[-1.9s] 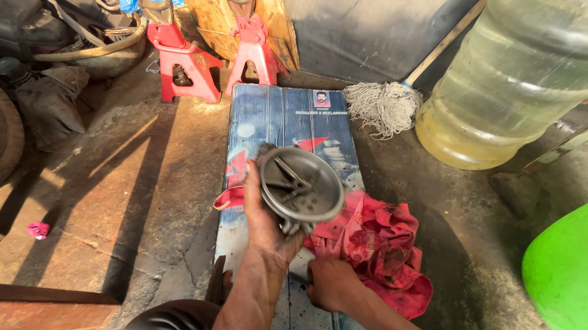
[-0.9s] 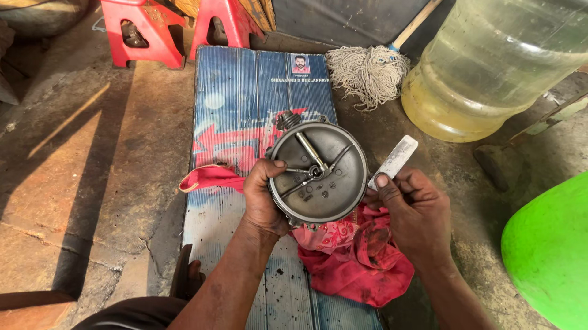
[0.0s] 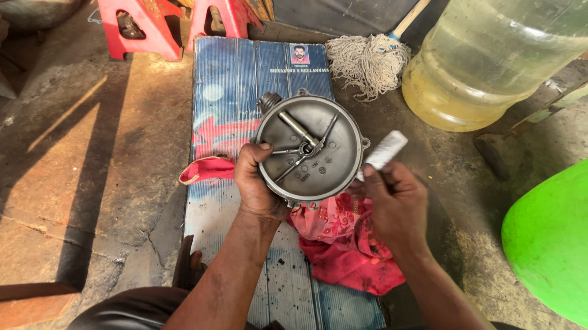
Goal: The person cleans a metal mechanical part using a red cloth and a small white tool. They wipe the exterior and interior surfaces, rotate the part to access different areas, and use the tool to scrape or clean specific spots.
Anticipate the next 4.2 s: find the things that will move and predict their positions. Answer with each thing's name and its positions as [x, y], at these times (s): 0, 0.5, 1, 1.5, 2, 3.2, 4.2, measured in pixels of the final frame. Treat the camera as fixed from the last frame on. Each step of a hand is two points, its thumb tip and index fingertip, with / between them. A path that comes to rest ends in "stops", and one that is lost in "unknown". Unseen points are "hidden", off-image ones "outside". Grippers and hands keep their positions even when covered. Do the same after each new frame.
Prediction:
flat whitish scraper blade: [381, 156] [396, 147] [389, 149] [381, 154] [372, 160] [407, 146] [390, 156]
left hand: [263, 144]/[287, 131] [271, 150]/[297, 136] [269, 153]/[294, 140] [266, 156]/[288, 139] [267, 155]/[294, 138] [319, 163]/[315, 145] [313, 163]/[308, 146]
right hand: [368, 171]/[363, 173] [378, 162]/[373, 165] [369, 167]/[367, 171] [361, 173]/[357, 177] [353, 177]/[349, 178] [391, 160]/[388, 160] [369, 165]/[365, 166]

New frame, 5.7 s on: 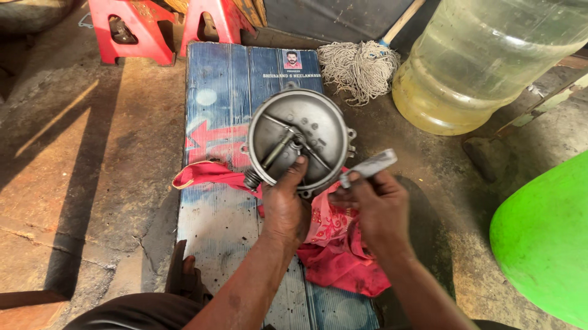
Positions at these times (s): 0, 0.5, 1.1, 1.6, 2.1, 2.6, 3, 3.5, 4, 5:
round metal engine cover: [298, 140] [311, 143] [305, 139] [298, 138] [294, 141] [294, 140] [291, 141] [335, 180] [337, 189] [317, 196]
red cloth: [342, 238] [342, 238] [342, 238] [342, 238] [342, 238] [342, 238] [342, 229] [352, 224] [356, 235] [354, 241]
flat whitish scraper blade: [368, 169] [393, 143] [391, 148] [365, 160] [351, 176] [358, 174] [377, 174] [403, 173] [382, 181] [382, 188]
left hand: [301, 159]/[293, 139] [313, 163]/[307, 146] [307, 159]/[296, 137] [302, 157]/[295, 138] [299, 159]/[302, 150] [297, 157]/[294, 144] [242, 138]/[272, 126] [319, 157]/[313, 162] [317, 163]/[318, 166] [311, 160]/[299, 167]
right hand: [351, 175]/[343, 177] [375, 158]/[376, 152] [370, 160]/[369, 161] [347, 172]/[345, 173] [331, 184]/[330, 184] [338, 189]/[339, 185] [372, 212]/[379, 195] [375, 166]/[369, 171] [381, 181]/[379, 162] [369, 185]/[363, 171]

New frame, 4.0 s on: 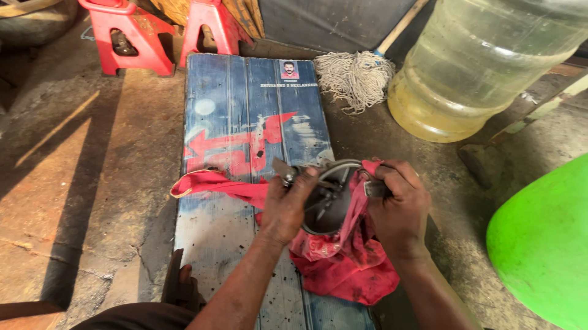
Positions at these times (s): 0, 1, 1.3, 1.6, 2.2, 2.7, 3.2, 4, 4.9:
round metal engine cover: [333, 196] [313, 204] [315, 209] [312, 197] [314, 196] [317, 194] [302, 175] [300, 170] [331, 187]
red cloth: [345, 242] [344, 248] [347, 250] [346, 248] [348, 247] [341, 247] [340, 247] [337, 250] [349, 253]
flat whitish scraper blade: [377, 189] [377, 195] [367, 197] [368, 195] [367, 193] [369, 194] [357, 200] [352, 204] [401, 181]
left hand: [312, 171]/[314, 174] [307, 169]/[296, 175] [313, 174]/[292, 182] [284, 163]/[292, 169] [290, 162]/[302, 165] [290, 166]/[299, 166] [252, 162]/[279, 161] [240, 163]/[273, 153] [281, 170]/[307, 169]
right hand: [376, 188]/[373, 170] [364, 193]/[358, 178] [361, 193]/[350, 177] [366, 192]/[354, 174] [370, 196]/[359, 174] [368, 192]/[361, 171] [355, 197]/[347, 179] [349, 199]/[344, 179] [376, 168]/[379, 167]

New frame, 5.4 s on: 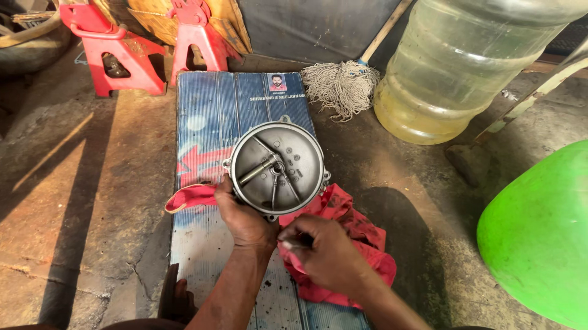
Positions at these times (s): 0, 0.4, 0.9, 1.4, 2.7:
round metal engine cover: [277, 169] [299, 174] [294, 178] [276, 167] [331, 180]
red cloth: [345, 237] [334, 247] [329, 252] [345, 241] [319, 246]
flat whitish scraper blade: [298, 243] [377, 187] [343, 206] [312, 242] [349, 207]
left hand: [223, 180]/[249, 161] [231, 181]/[271, 160] [241, 192]/[266, 168] [229, 189]/[253, 164] [302, 177]/[318, 166]
right hand: [284, 240]/[282, 235] [354, 176]/[357, 174] [332, 192]/[332, 177] [296, 225]/[295, 220] [321, 197]/[324, 198]

